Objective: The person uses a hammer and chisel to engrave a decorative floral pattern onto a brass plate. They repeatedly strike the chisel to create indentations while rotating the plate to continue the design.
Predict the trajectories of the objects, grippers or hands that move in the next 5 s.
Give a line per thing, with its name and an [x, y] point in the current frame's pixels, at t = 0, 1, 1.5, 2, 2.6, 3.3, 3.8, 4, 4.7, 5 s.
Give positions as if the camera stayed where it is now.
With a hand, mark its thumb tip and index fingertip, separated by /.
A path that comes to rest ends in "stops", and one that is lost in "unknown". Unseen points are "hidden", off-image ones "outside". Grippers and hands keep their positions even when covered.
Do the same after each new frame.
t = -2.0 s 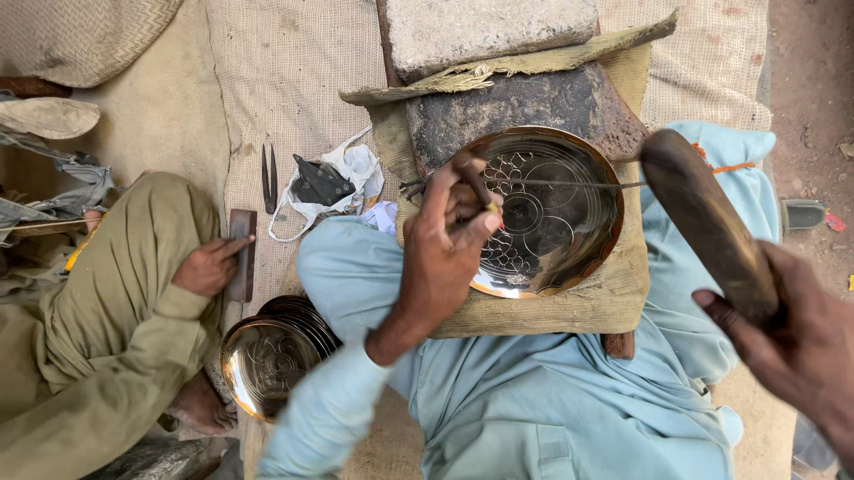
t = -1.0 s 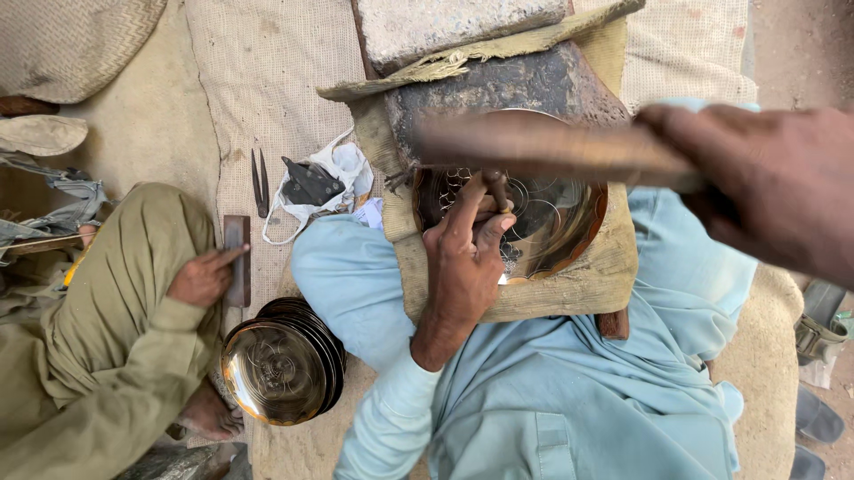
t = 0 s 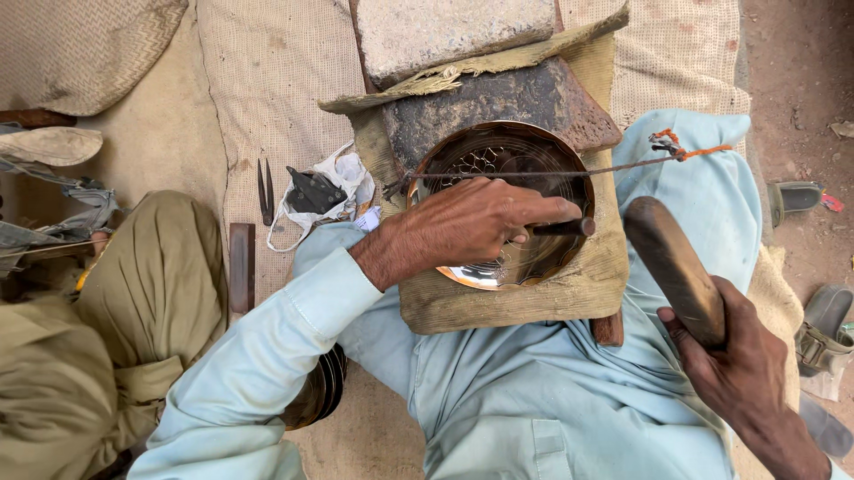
wooden mallet stick: [677, 269] [600, 169] [574, 157] [658, 179] [646, 75] [605, 190] [481, 162] [508, 166] [598, 127] [660, 214]
small metal chisel: [563, 228] [466, 209] [499, 200] [531, 199] [487, 194] [508, 213] [462, 223] [475, 221] [499, 199] [535, 215]
left hand: [505, 231]/[577, 209] [491, 222]/[462, 192] [508, 215]/[500, 177] [492, 220]/[541, 167] [505, 220]/[487, 172] [510, 228]/[525, 175] [492, 240]/[455, 213] [497, 234]/[472, 206] [507, 228]/[494, 180] [523, 237]/[549, 182]
right hand: [659, 319]/[712, 273] [694, 202]/[671, 137] [689, 184]/[662, 123] [696, 240]/[692, 193] [680, 178]/[677, 110] [685, 227]/[681, 174] [642, 152]/[586, 123] [659, 159]/[604, 122] [692, 181]/[677, 128] [704, 261]/[710, 205]

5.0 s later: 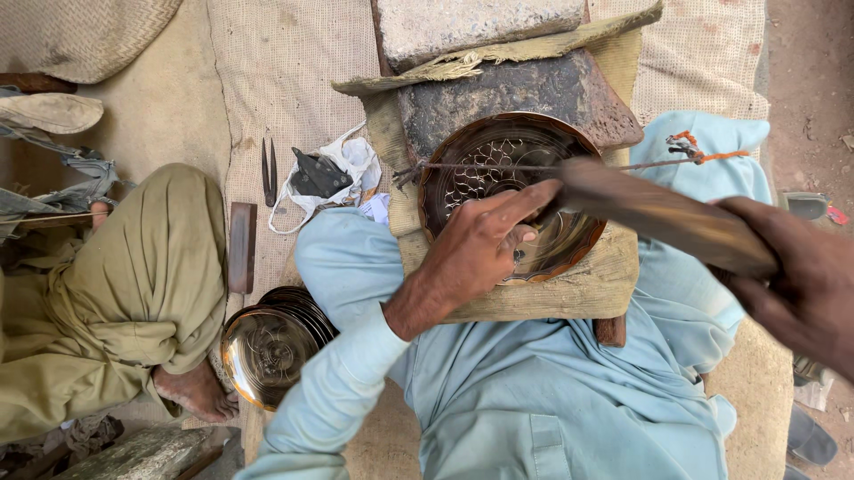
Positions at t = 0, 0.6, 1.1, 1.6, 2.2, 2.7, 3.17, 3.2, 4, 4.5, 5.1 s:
wooden mallet stick: [667, 217] [705, 300] [748, 93] [565, 137] [500, 147] [513, 154] [604, 151] [618, 142] [724, 170] [681, 280] [599, 146]
small metal chisel: [544, 211] [585, 258] [533, 204] [488, 210] [475, 223] [481, 213] [520, 205] [522, 200] [555, 207] [582, 251] [437, 206]
left hand: [530, 233]/[560, 179] [527, 264]/[599, 237] [522, 236]/[534, 177] [508, 235]/[482, 201] [505, 239]/[473, 214] [507, 230]/[473, 196] [525, 231]/[511, 175] [525, 232]/[517, 175] [532, 232]/[559, 179] [541, 258]/[605, 231] [467, 224]/[436, 180]
right hand: [709, 267]/[718, 211] [689, 316]/[721, 274] [721, 201]/[730, 161] [700, 131]/[642, 96] [647, 129]/[606, 95] [640, 140]/[599, 74] [719, 158]/[680, 105] [717, 166]/[690, 113] [707, 253]/[729, 197] [671, 303]/[711, 255] [600, 222]/[640, 176]

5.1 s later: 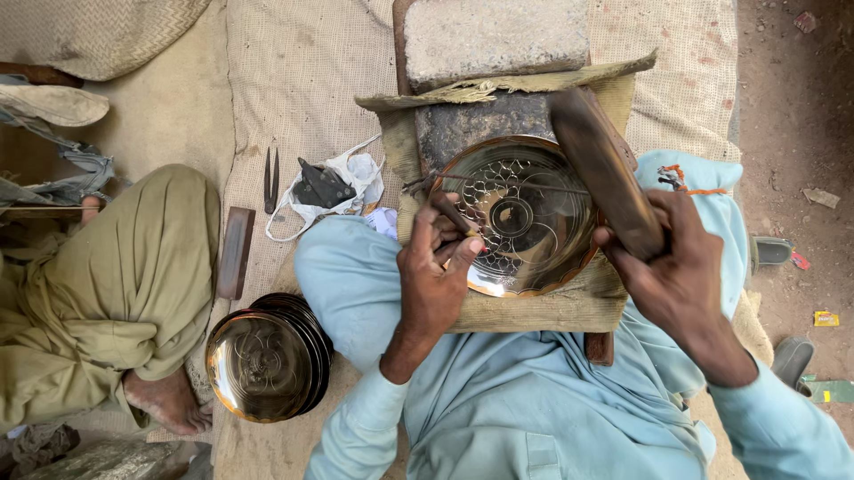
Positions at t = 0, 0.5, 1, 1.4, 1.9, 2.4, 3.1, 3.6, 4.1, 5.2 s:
wooden mallet stick: [607, 173] [625, 205] [679, 235] [614, 153] [552, 162] [592, 169] [647, 203] [540, 169] [572, 177] [746, 189]
small metal chisel: [454, 215] [523, 221] [552, 230] [516, 215] [487, 227] [504, 217] [491, 231] [498, 227] [507, 224] [580, 229]
left hand: [481, 234]/[455, 190] [521, 259]/[530, 203] [522, 251]/[564, 202] [515, 252]/[512, 202] [511, 245]/[480, 208] [519, 242]/[497, 201] [520, 247]/[492, 214] [523, 249]/[496, 219] [518, 251]/[501, 208] [546, 238]/[599, 198]
right hand: [604, 243]/[643, 203] [620, 279]/[651, 233] [676, 287]/[695, 259] [689, 218]/[676, 172] [661, 174]/[622, 120] [696, 205]/[658, 151] [683, 260]/[689, 212] [673, 176]/[626, 130] [686, 197]/[651, 150] [721, 260]/[748, 216]

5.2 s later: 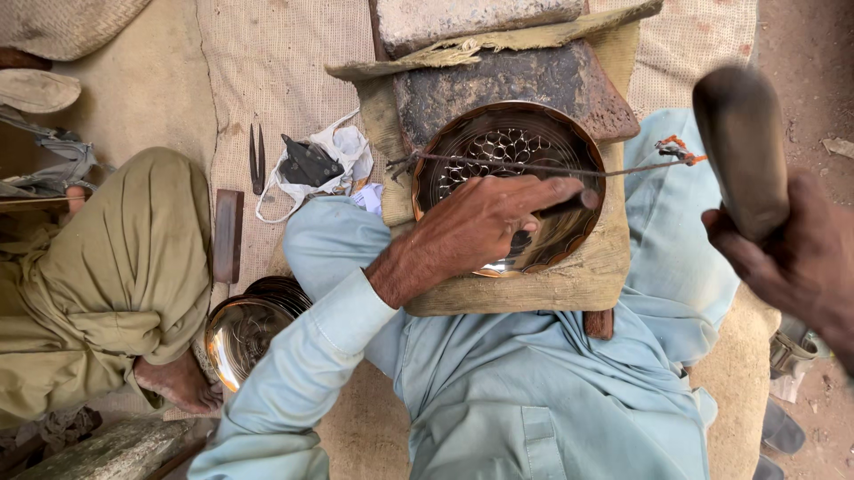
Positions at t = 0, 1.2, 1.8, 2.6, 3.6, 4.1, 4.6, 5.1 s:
wooden mallet stick: [743, 151] [589, 156] [692, 224] [682, 165] [677, 292] [715, 326] [666, 260] [627, 129]
small metal chisel: [563, 207] [489, 202] [533, 179] [548, 195] [583, 252] [580, 265] [570, 233] [506, 185]
left hand: [528, 218]/[581, 173] [519, 207]/[504, 187] [536, 213]/[555, 165] [526, 220]/[549, 164] [531, 242]/[610, 240] [537, 241]/[605, 258] [523, 225]/[597, 215] [501, 214]/[506, 162]
right hand: [715, 229]/[745, 181] [737, 164]/[694, 117] [688, 276]/[731, 242] [712, 253]/[729, 194] [653, 311]/[711, 280] [661, 310]/[710, 288] [666, 290]/[714, 272] [680, 180]/[671, 111]

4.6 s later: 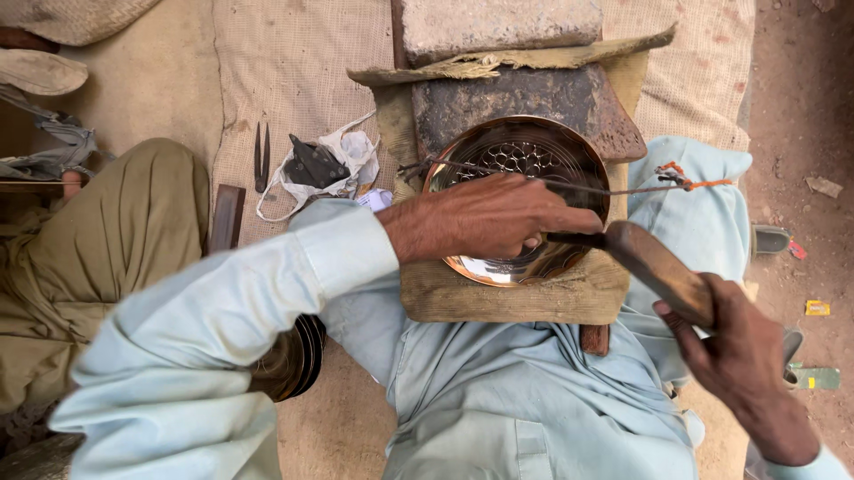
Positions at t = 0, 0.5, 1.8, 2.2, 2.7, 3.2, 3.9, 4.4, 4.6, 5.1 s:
wooden mallet stick: [663, 273] [633, 143] [513, 136] [585, 137] [654, 238] [675, 351] [661, 338] [652, 319] [669, 285] [679, 174]
small metal chisel: [575, 239] [517, 188] [485, 200] [516, 187] [563, 206] [585, 265] [595, 238] [589, 252] [589, 225] [553, 187]
left hand: [530, 229]/[602, 222] [509, 217]/[518, 166] [514, 213]/[487, 190] [529, 211]/[515, 169] [545, 224]/[588, 180] [537, 250]/[591, 249] [552, 245]/[627, 243] [532, 233]/[614, 241] [535, 220]/[609, 205] [523, 217]/[553, 166]
right hand: [662, 302]/[708, 288] [681, 194]/[675, 128] [651, 152]/[618, 99] [701, 168]/[667, 109] [675, 308]/[731, 270] [618, 384]/[671, 360] [616, 382]/[665, 351] [625, 369]/[659, 347] [660, 348]/[697, 315] [725, 255]/[728, 194]

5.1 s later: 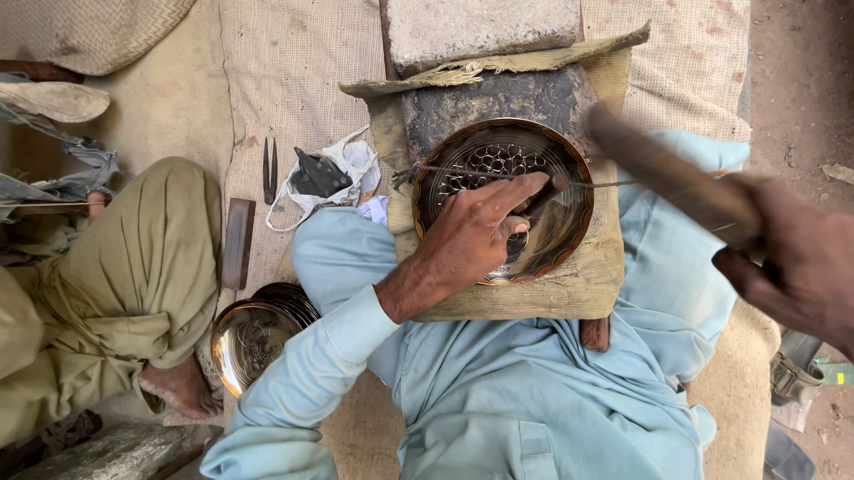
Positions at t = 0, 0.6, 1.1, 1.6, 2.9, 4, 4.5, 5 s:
wooden mallet stick: [675, 177] [655, 143] [513, 135] [527, 159] [693, 297] [690, 267] [655, 190] [586, 125]
small metal chisel: [544, 196] [530, 200] [473, 215] [473, 218] [563, 245] [564, 212] [553, 199] [500, 195]
left hand: [516, 226]/[543, 176] [514, 233]/[527, 174] [497, 235]/[467, 203] [501, 231]/[463, 199] [521, 251]/[587, 227] [528, 229]/[580, 194] [520, 221]/[566, 172] [509, 226]/[498, 179]
right hand: [726, 257]/[726, 196] [708, 203]/[700, 154] [672, 148]/[638, 88] [643, 144]/[610, 84] [650, 339]/[700, 297] [665, 314]/[724, 276] [701, 243]/[709, 188] [666, 181]/[646, 112]

